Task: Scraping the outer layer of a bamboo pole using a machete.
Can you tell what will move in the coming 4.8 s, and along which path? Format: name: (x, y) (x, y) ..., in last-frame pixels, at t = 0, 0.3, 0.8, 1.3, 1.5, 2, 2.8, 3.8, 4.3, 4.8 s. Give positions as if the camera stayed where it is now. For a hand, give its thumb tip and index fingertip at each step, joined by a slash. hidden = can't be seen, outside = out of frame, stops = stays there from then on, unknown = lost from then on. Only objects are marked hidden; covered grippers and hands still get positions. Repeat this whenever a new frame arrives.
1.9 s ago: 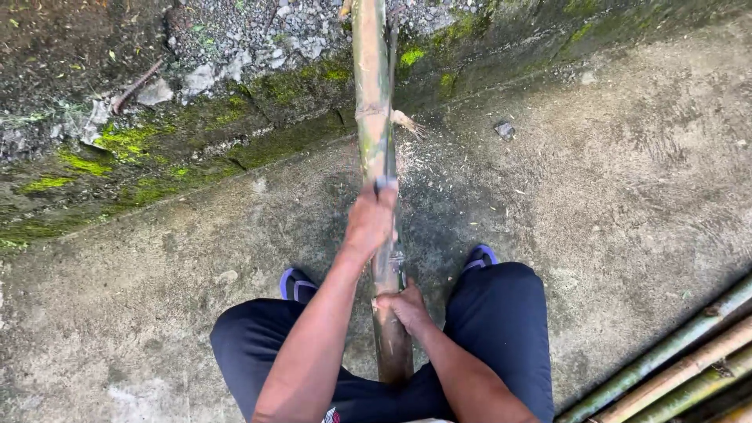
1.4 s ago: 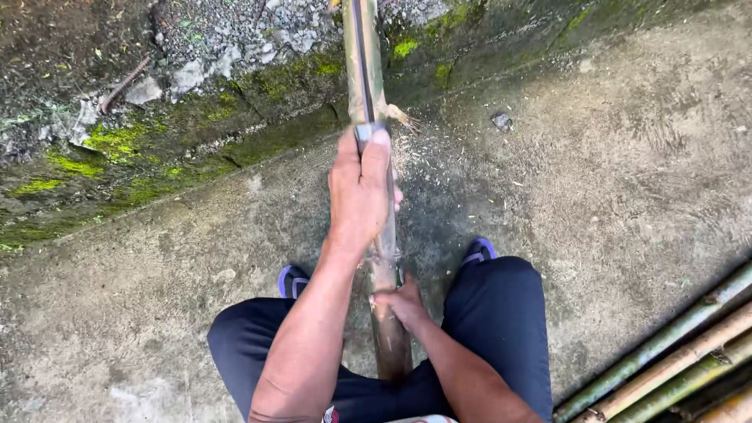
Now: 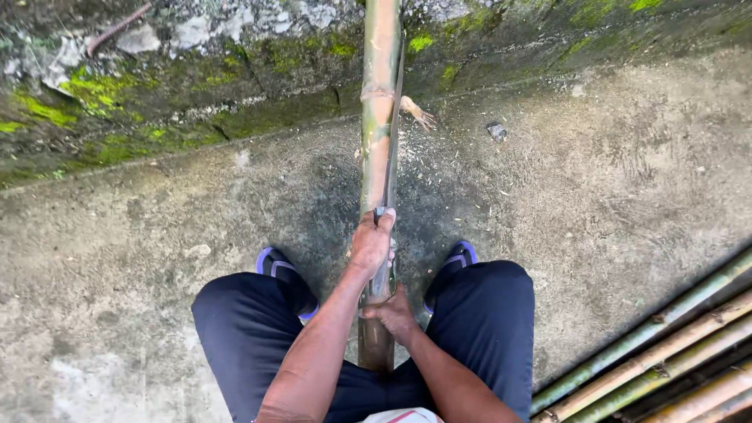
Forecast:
long-bladed machete: (391, 159) (379, 137) (393, 144) (392, 144) (379, 130) (377, 130) (394, 152) (408, 121) (414, 119) (400, 117)
left hand: (392, 211)/(386, 217) (387, 182)/(391, 183) (397, 190)/(398, 201) (394, 191)/(396, 208) (389, 173)/(395, 179) (380, 168)/(388, 180) (391, 197)/(385, 208) (413, 167)/(400, 162) (420, 167)/(405, 161) (411, 168)/(405, 165)

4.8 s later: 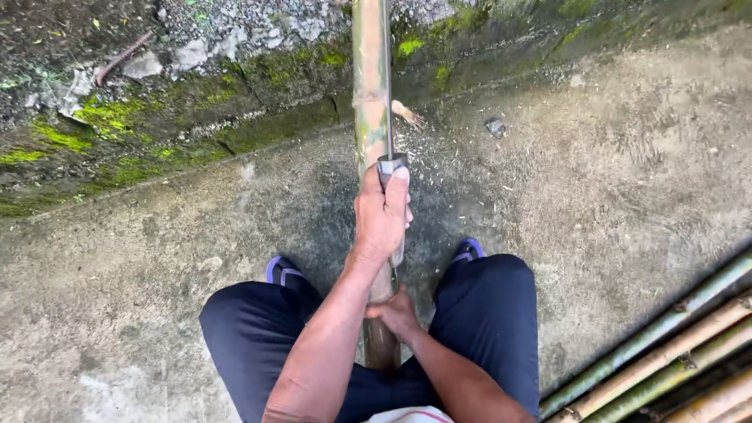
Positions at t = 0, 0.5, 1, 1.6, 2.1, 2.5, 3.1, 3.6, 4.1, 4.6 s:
long-bladed machete: (390, 125) (390, 136) (385, 147) (406, 89) (396, 132) (389, 153) (387, 162) (388, 155) (389, 138) (379, 134)
left hand: (403, 173)/(399, 170) (399, 181)/(399, 191) (388, 195)/(394, 217) (417, 121)/(415, 133) (401, 170)/(402, 190) (390, 193)/(383, 212) (391, 204)/(389, 219) (393, 193)/(385, 203) (390, 176)/(385, 192) (376, 174)/(377, 191)

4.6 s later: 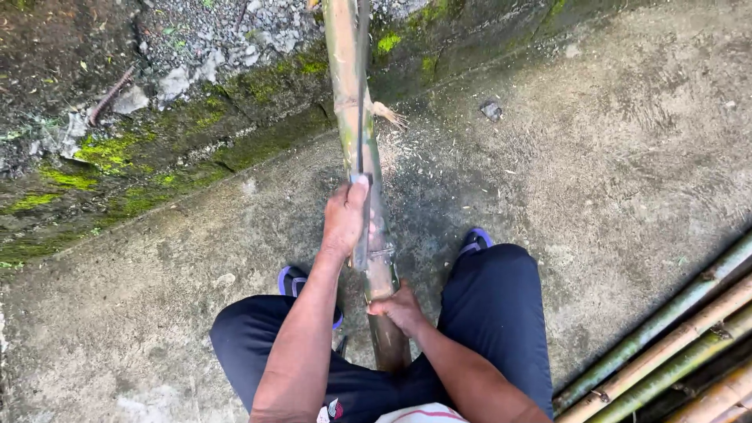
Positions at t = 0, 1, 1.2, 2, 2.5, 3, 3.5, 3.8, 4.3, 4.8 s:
long-bladed machete: (360, 135) (364, 119) (357, 130) (370, 147) (381, 161) (412, 117) (392, 136) (409, 118) (403, 106) (457, 121)
thick green and tan bamboo pole: (370, 182) (363, 187) (364, 190) (364, 187) (376, 182) (365, 174) (367, 168) (364, 168) (367, 179) (368, 175)
left hand: (360, 176)/(365, 192) (373, 159)/(379, 169) (371, 166)/(373, 178) (378, 203)/(386, 225) (391, 230)/(379, 237) (383, 182)/(363, 192) (365, 185)/(347, 190) (384, 174)/(372, 187) (375, 161)/(368, 177) (407, 179)/(398, 200)
right hand: (370, 308)/(388, 285) (373, 309)/(371, 291) (373, 310)/(372, 291) (375, 301)/(374, 289) (376, 315)/(400, 290) stops

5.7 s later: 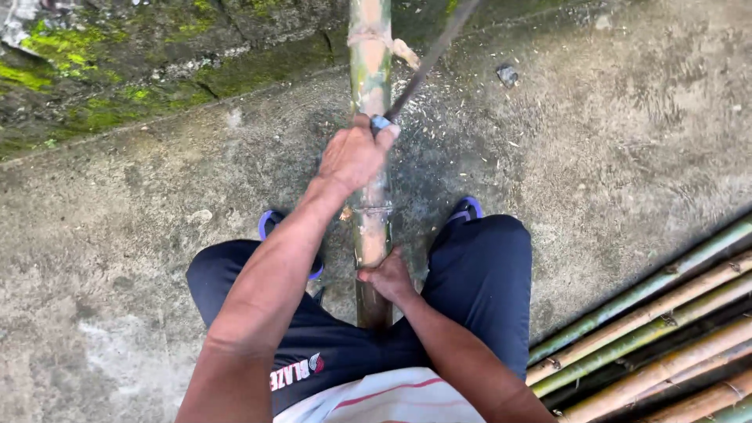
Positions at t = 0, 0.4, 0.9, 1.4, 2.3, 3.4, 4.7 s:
long-bladed machete: (411, 87) (410, 91) (455, 85) (543, 81) (391, 55) (373, 69) (403, 39)
thick green and tan bamboo pole: (372, 165) (374, 159) (374, 160) (370, 152) (375, 155) (375, 154) (374, 147)
left hand: (393, 125)/(370, 131) (389, 124)/(383, 141) (421, 127)/(402, 149) (455, 149)/(432, 147) (392, 87)/(403, 84) (382, 99)/(385, 121) (414, 70)/(416, 76)

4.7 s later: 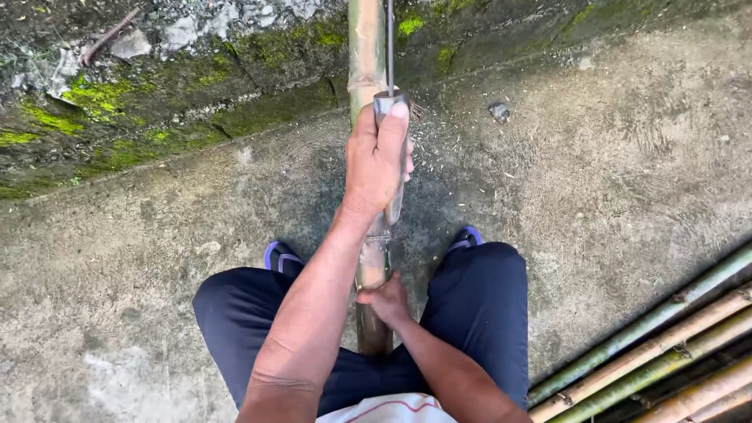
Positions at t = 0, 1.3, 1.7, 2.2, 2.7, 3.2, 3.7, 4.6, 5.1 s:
long-bladed machete: (390, 82) (386, 113) (385, 132) (390, 131) (388, 136) (392, 91) (396, 72) (386, 140) (385, 131)
left hand: (400, 108)/(404, 113) (391, 144)/(392, 156) (386, 168)/(392, 191) (385, 177)/(396, 201) (385, 179)/(384, 193) (398, 111)/(400, 127) (406, 93)/(406, 107) (386, 176)/(389, 192) (388, 165)/(391, 179)

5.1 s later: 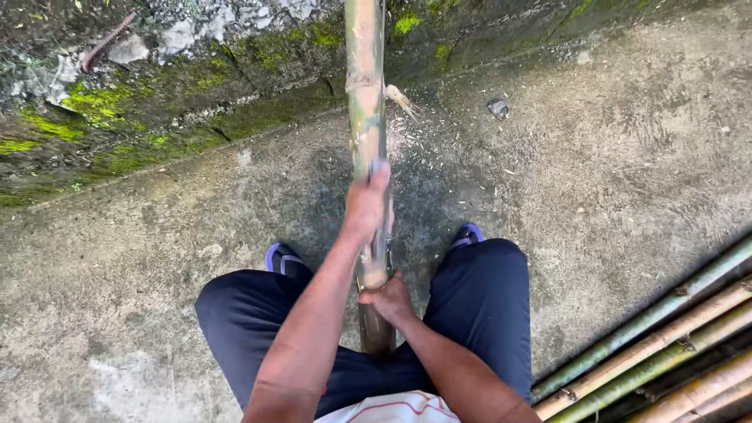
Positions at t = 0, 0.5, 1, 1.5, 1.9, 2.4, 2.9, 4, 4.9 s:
long-bladed machete: (382, 129) (396, 72) (380, 94) (405, 164) (423, 167) (410, 160) (394, 124) (361, 162) (343, 91)
thick green and tan bamboo pole: (369, 174) (372, 175) (368, 168) (368, 171) (364, 169) (370, 167) (372, 160) (377, 160) (373, 177)
left hand: (385, 164)/(390, 178) (406, 101)/(403, 114) (386, 122)/(390, 140) (406, 206)/(405, 221) (422, 238)/(406, 230) (388, 213)/(377, 201) (359, 221)/(344, 195) (319, 207)/(310, 192) (296, 106)/(291, 100)
right hand: (361, 298)/(388, 277) (361, 294)/(389, 271) (359, 292)/(385, 273) (358, 296)/(368, 278) (367, 281)/(374, 262) (358, 288)/(370, 270) (361, 283)/(388, 266) (363, 275)/(398, 255) (356, 261)/(392, 236)

